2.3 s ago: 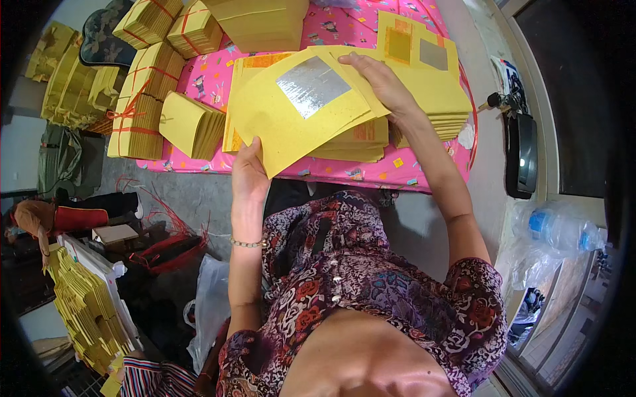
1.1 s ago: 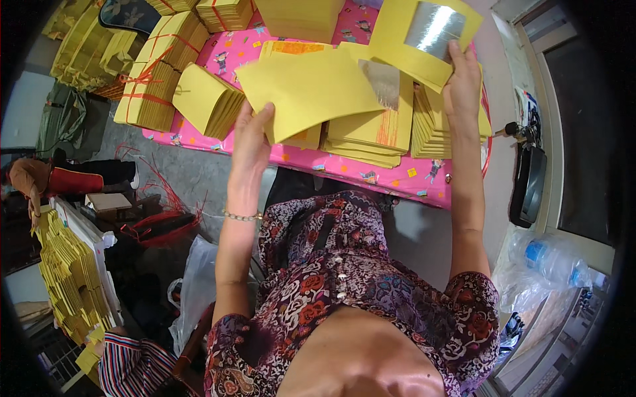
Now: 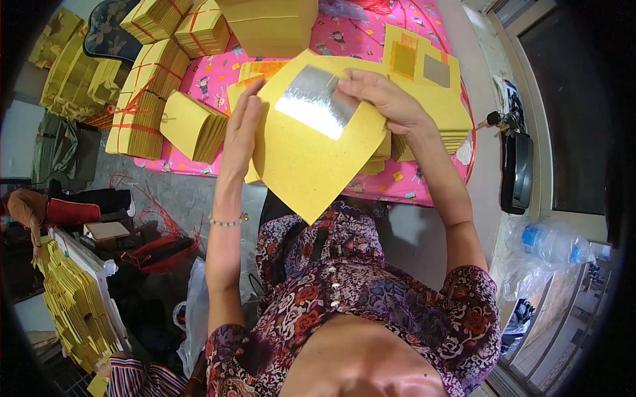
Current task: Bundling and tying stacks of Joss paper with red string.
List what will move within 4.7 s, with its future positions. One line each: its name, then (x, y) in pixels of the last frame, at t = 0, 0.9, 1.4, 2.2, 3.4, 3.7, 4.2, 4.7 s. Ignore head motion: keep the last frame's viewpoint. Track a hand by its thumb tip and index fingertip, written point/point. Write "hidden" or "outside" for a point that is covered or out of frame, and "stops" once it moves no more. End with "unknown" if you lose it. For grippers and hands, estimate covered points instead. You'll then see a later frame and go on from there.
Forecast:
bunch of yellow joss paper sheets with foil: (316, 134) (312, 128) (320, 132) (333, 116) (304, 125) (312, 132) (327, 98) (364, 113)
left hand: (254, 96)/(258, 82) (273, 112)/(282, 107) (296, 114)/(309, 110) (313, 123)/(295, 98) (293, 134)/(296, 121) (291, 131)/(296, 123) (292, 115)/(293, 99) (323, 120)/(318, 99)
right hand: (343, 77)/(338, 87) (365, 81)/(339, 87) (353, 72)/(330, 80) (364, 104)/(370, 86) (312, 102)/(319, 90) (302, 105)/(315, 87) (366, 95)/(368, 80) (389, 107)/(389, 94)

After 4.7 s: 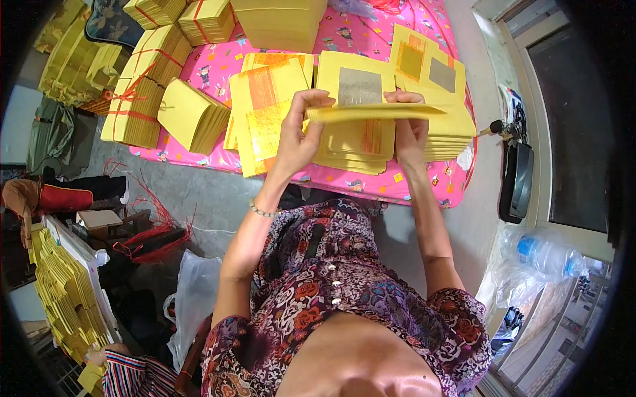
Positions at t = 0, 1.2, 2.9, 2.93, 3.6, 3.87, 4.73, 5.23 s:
bunch of yellow joss paper sheets with foil: (370, 112) (352, 67) (365, 85) (365, 85) (363, 92) (365, 94) (307, 108) (302, 122)
gold-foil joss paper with orange stripe: (264, 111) (264, 111) (274, 116) (274, 115) (270, 115) (272, 115) (231, 113) (253, 105)
left hand: (327, 116)/(323, 94) (320, 89)/(320, 72) (307, 159)/(303, 139) (306, 159)/(303, 139) (291, 156)/(300, 137) (306, 155)/(313, 129) (230, 133)/(224, 118) (270, 137)/(271, 115)
right hand: (395, 107)/(396, 94) (394, 82)/(391, 67) (399, 83)/(406, 71) (400, 83)/(407, 71) (405, 96)/(409, 84) (404, 101)/(409, 88) (339, 100)/(345, 88) (306, 107)/(313, 96)

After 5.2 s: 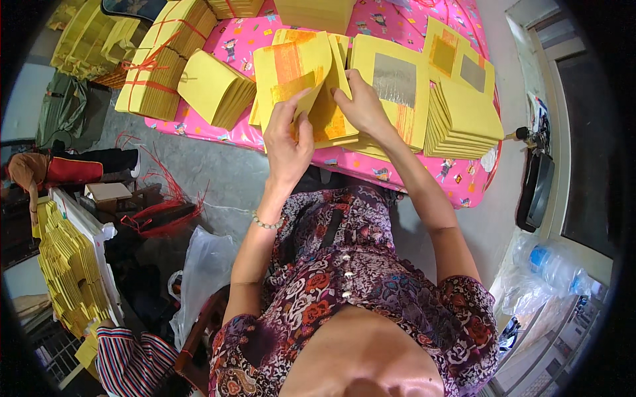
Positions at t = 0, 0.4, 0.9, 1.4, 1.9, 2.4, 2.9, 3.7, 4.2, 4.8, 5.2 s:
bunch of yellow joss paper sheets with foil: (332, 104) (331, 99) (322, 97) (315, 103) (338, 71) (416, 82) (373, 65) (383, 81) (383, 85) stops
gold-foil joss paper with orange stripe: (292, 79) (297, 93) (297, 97) (301, 101) (333, 70) (411, 84) hidden hidden hidden hidden hidden
left hand: (300, 116)/(304, 93) (316, 135)/(311, 112) (269, 136)/(262, 128) (274, 144)/(277, 125) (306, 108)/(299, 84) (404, 129)/(400, 79) (337, 84)/(336, 74) (351, 90)/(328, 70) (344, 95)/(323, 73) (341, 95)/(324, 71) (339, 94)/(323, 73)
right hand: (337, 90)/(345, 79) (350, 82)/(357, 86) (337, 82)/(349, 78) (347, 84)/(361, 74) (395, 80)/(394, 54) (424, 65)/(438, 41) (447, 50)/(447, 43) (475, 78)/(450, 58) (488, 79)/(459, 64) (480, 82)/(452, 65) (479, 84)/(449, 69)

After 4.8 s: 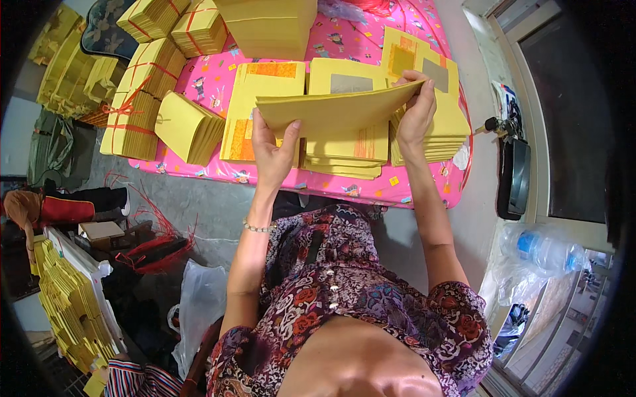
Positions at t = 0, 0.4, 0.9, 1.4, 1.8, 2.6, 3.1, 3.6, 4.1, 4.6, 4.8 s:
bunch of yellow joss paper sheets with foil: (338, 111) (337, 109) (336, 107) (351, 131) (339, 130) (329, 116) (334, 106) (344, 100) (339, 107) stops
left hand: (299, 121)/(280, 101) (297, 121)/(280, 103) (293, 116)/(278, 99) (341, 139)/(335, 103) (329, 127)/(321, 102) (309, 103)/(305, 91) (317, 101)/(317, 83) (324, 109)/(319, 85) (329, 115)/(327, 94) stops
right hand: (435, 83)/(405, 72) (433, 85)/(403, 76) (429, 82)/(401, 76) (336, 110)/(325, 97) (367, 86)/(342, 88) (342, 103)/(338, 95) (344, 99)/(344, 80) (355, 96)/(373, 58) (353, 93)/(348, 78) stops

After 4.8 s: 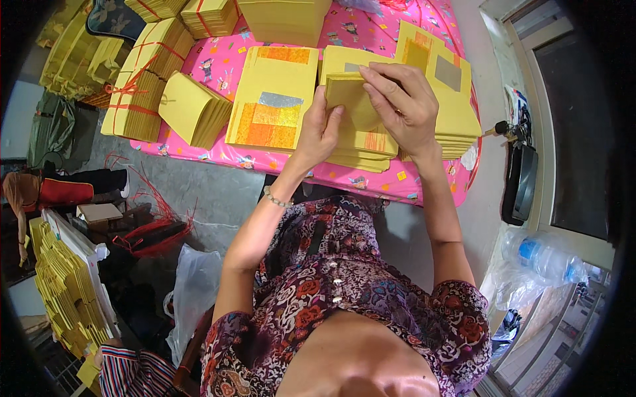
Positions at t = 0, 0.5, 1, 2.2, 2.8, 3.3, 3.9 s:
bunch of yellow joss paper sheets with foil: (354, 99) (359, 95) (348, 96) (334, 109) (310, 121) (301, 109) (285, 105)
left hand: (341, 107)/(341, 87) (343, 90)/(343, 68) (337, 88)/(337, 75) (322, 107)/(316, 80) (297, 117)/(293, 89) (288, 108)/(284, 90) (269, 105)/(265, 87)
right hand: (371, 87)/(368, 72) (370, 85)/(370, 72) (359, 81)/(357, 76) (360, 81)/(352, 75) (337, 100)/(332, 105) (319, 101)/(317, 109) (309, 121)/(314, 130)

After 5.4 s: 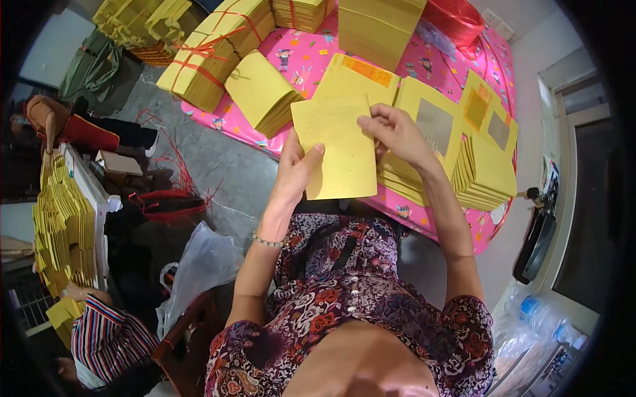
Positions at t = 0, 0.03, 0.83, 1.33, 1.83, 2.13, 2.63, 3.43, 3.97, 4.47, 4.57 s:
bunch of yellow joss paper sheets with foil: (336, 146) (330, 144) (256, 83) (262, 84) (261, 87) (262, 88) (263, 89) (268, 87) (265, 82) stops
left hand: (323, 144)/(316, 117) (318, 142)/(310, 117) (249, 85)/(245, 81) (254, 88)/(242, 84) (257, 88)/(239, 84) (257, 89)/(235, 84) (257, 89)/(233, 85) (263, 94)/(275, 71) (256, 92)/(270, 68) (297, 114)/(296, 95) (314, 139)/(315, 119)
right hand: (363, 118)/(362, 126) (355, 124)/(356, 132) (267, 72)/(281, 67) (273, 76)/(287, 67) (272, 78)/(279, 61) (273, 84)/(272, 67) (274, 84)/(271, 68) (287, 68)/(285, 58) (349, 159)/(354, 141) (350, 153)/(356, 150) (351, 152)/(357, 151)

